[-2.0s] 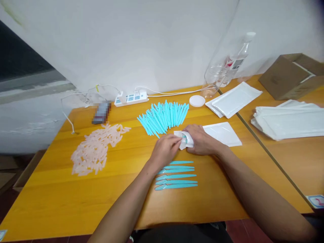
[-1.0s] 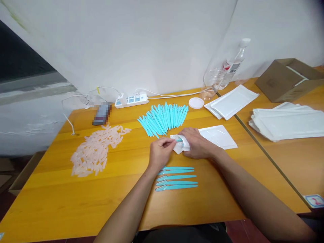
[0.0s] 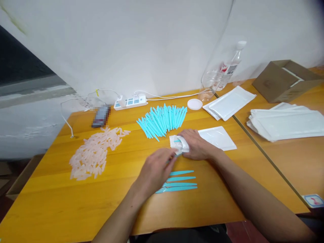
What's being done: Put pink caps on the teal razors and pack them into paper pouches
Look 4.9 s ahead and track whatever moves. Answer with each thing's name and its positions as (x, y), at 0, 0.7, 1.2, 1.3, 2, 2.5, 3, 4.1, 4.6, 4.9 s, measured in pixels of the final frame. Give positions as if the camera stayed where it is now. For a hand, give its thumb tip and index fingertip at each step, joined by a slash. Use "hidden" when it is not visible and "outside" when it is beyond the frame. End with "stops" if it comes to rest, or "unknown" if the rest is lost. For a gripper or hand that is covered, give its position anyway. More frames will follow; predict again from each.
teal razor: (180, 173) (180, 173) (180, 173) (184, 172) (160, 143) hidden hidden hidden hidden hidden
teal razor: (179, 179) (179, 179) (179, 179) (185, 181) (177, 181) (177, 181) (173, 159) hidden hidden hidden
teal razor: (178, 185) (178, 185) (178, 185) (178, 185) (178, 185) (178, 185) (178, 185) (185, 185) (156, 155) (165, 143)
left hand: (175, 159)/(177, 155) (175, 147)/(175, 149) (181, 174)/(177, 177) (180, 173)/(178, 178) (153, 141)/(146, 134) (176, 162)/(179, 161) (167, 165)/(169, 162) (178, 183)/(180, 184) (158, 158)/(156, 143) (168, 143)/(163, 142)
right hand: (184, 151)/(178, 141) (179, 155)/(173, 143) (180, 155)/(172, 137) (181, 154)/(173, 136) (182, 155)/(172, 135) (179, 157)/(171, 137) (180, 157)/(171, 136) (181, 157)/(172, 132) (180, 156)/(173, 133) (178, 156)/(172, 133)

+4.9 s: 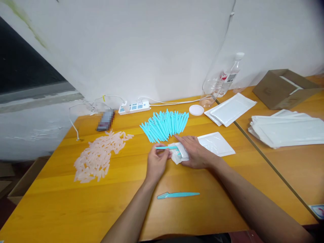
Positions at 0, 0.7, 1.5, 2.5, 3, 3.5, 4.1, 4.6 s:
white paper pouch: (205, 146) (205, 147) (203, 147) (191, 149) (249, 95) (235, 108) stops
teal razor: (178, 195) (178, 195) (178, 155) hidden hidden hidden hidden hidden
left hand: (171, 147)/(166, 147) (179, 169)/(182, 165) (173, 154)/(176, 157) (186, 134)/(177, 129) (146, 138)/(147, 135) (148, 147)/(146, 153) (124, 147)/(126, 148) (133, 151)/(133, 151)
right hand: (181, 161)/(174, 138) (181, 162)/(174, 137) (179, 162)/(172, 138) (198, 148)/(190, 126) (253, 83)/(257, 82) (213, 115)/(215, 118) (158, 141)/(160, 144) (165, 147)/(166, 147)

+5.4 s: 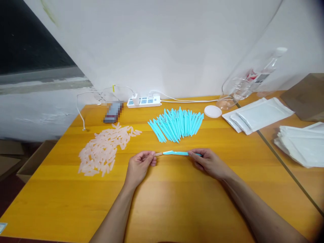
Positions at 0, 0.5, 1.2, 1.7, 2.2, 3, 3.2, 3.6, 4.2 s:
teal razor: (181, 153) (182, 155) (189, 164) stops
teal razor: hidden hidden hidden hidden (193, 146) (186, 158) (187, 158) (187, 166) (189, 170)
pink razor cap: (158, 154) (159, 155) (173, 161) stops
pink razor cap: hidden hidden hidden hidden hidden (166, 156) (169, 157) (174, 164) (173, 166)
left hand: (155, 153)/(155, 155) (157, 151)/(156, 157) (174, 164)/(176, 159) (167, 161)/(168, 154) (138, 142)/(139, 142) (168, 158)/(170, 157) (168, 158)/(169, 157) (177, 169)/(182, 163) (144, 141)/(146, 136)
right hand: (189, 153)/(189, 161) (190, 154)/(188, 160) (197, 152)/(197, 156) (186, 124)/(187, 127) (193, 147)/(190, 148) (187, 156)/(195, 166) (188, 157)/(193, 166) (188, 161)/(197, 171) (184, 128)/(187, 129)

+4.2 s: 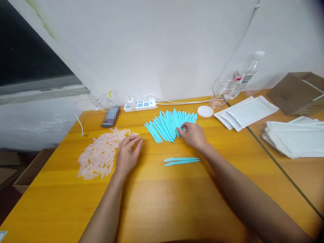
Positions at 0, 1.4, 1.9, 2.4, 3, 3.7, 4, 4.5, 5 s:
teal razor: hidden (177, 146) (180, 159) stops
teal razor: hidden hidden hidden hidden hidden (180, 149) (180, 150) (186, 170) (183, 173)
pink razor cap: hidden (156, 149) (164, 158) (169, 160) hidden hidden hidden hidden hidden
pink razor cap: hidden hidden hidden (136, 134) (136, 135) (162, 150) (162, 150) (172, 171) (169, 173)
left hand: (141, 142)/(143, 138) (156, 152)/(158, 151) (166, 162)/(171, 158) (151, 153)/(151, 144) (134, 137)/(137, 136) (159, 154)/(161, 153) (158, 155)/(161, 154) (170, 174)/(174, 169) (139, 149)/(139, 147)
right hand: (179, 128)/(182, 129) (186, 145)/(180, 146) (187, 151)/(182, 152) (188, 134)/(192, 139) (181, 127)/(180, 128) (185, 149)/(187, 151) (185, 150)/(187, 153) (188, 159)/(194, 164) (178, 131)/(182, 132)

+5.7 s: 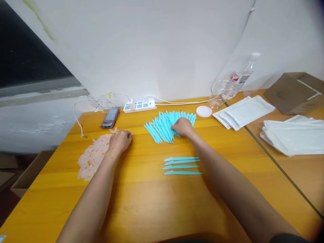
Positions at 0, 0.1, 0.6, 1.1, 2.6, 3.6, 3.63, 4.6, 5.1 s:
teal razor: hidden (175, 128) (180, 144) (178, 149) (184, 177) stops
teal razor: hidden hidden hidden hidden (182, 137) (178, 148) (177, 148) (187, 182) (187, 182)
pink razor cap: hidden (132, 134) (157, 146) (170, 150) (169, 177) hidden hidden hidden hidden
pink razor cap: hidden hidden hidden hidden hidden (163, 149) (165, 149) (171, 182) hidden
left hand: (131, 135)/(131, 135) (132, 137)/(133, 133) (155, 146)/(152, 144) (168, 150)/(166, 150) (127, 145)/(129, 143) (162, 147)/(161, 150) (163, 148)/(162, 150) (127, 147)/(127, 145) (124, 148)/(123, 149)
right hand: (173, 127)/(175, 129) (175, 127)/(177, 128) (181, 147)/(178, 147) (179, 150)/(174, 151) (186, 137)/(188, 141) (183, 147)/(184, 150) (183, 147)/(184, 151) (170, 132)/(174, 132) (176, 129)/(176, 133)

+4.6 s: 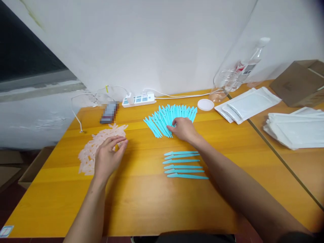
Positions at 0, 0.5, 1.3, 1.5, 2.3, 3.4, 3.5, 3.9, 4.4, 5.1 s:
teal razor: hidden (174, 120) (179, 140) (178, 143) (187, 181) stops
teal razor: hidden hidden hidden hidden hidden (181, 139) (182, 141) (181, 142) (179, 147) (189, 191)
pink razor cap: hidden hidden (162, 141) (166, 144) (172, 180) hidden hidden hidden hidden hidden
pink razor cap: hidden hidden hidden hidden hidden (146, 140) (154, 142) (162, 142) (167, 147) (173, 189)
left hand: (126, 142)/(127, 140) (123, 143)/(123, 144) (162, 143)/(160, 142) (169, 147)/(168, 144) (131, 151)/(132, 147) (147, 141)/(146, 135) (154, 142)/(152, 138) (160, 142)/(156, 142) (171, 151)/(170, 147) (142, 164)/(143, 160)
right hand: (170, 127)/(174, 127) (177, 123)/(177, 127) (186, 140)/(189, 146) (186, 144)/(188, 150) (181, 131)/(184, 133) (187, 140)/(189, 143) (189, 142)/(190, 145) (188, 142)/(190, 147) (187, 147)/(189, 152) (186, 131)/(189, 135)

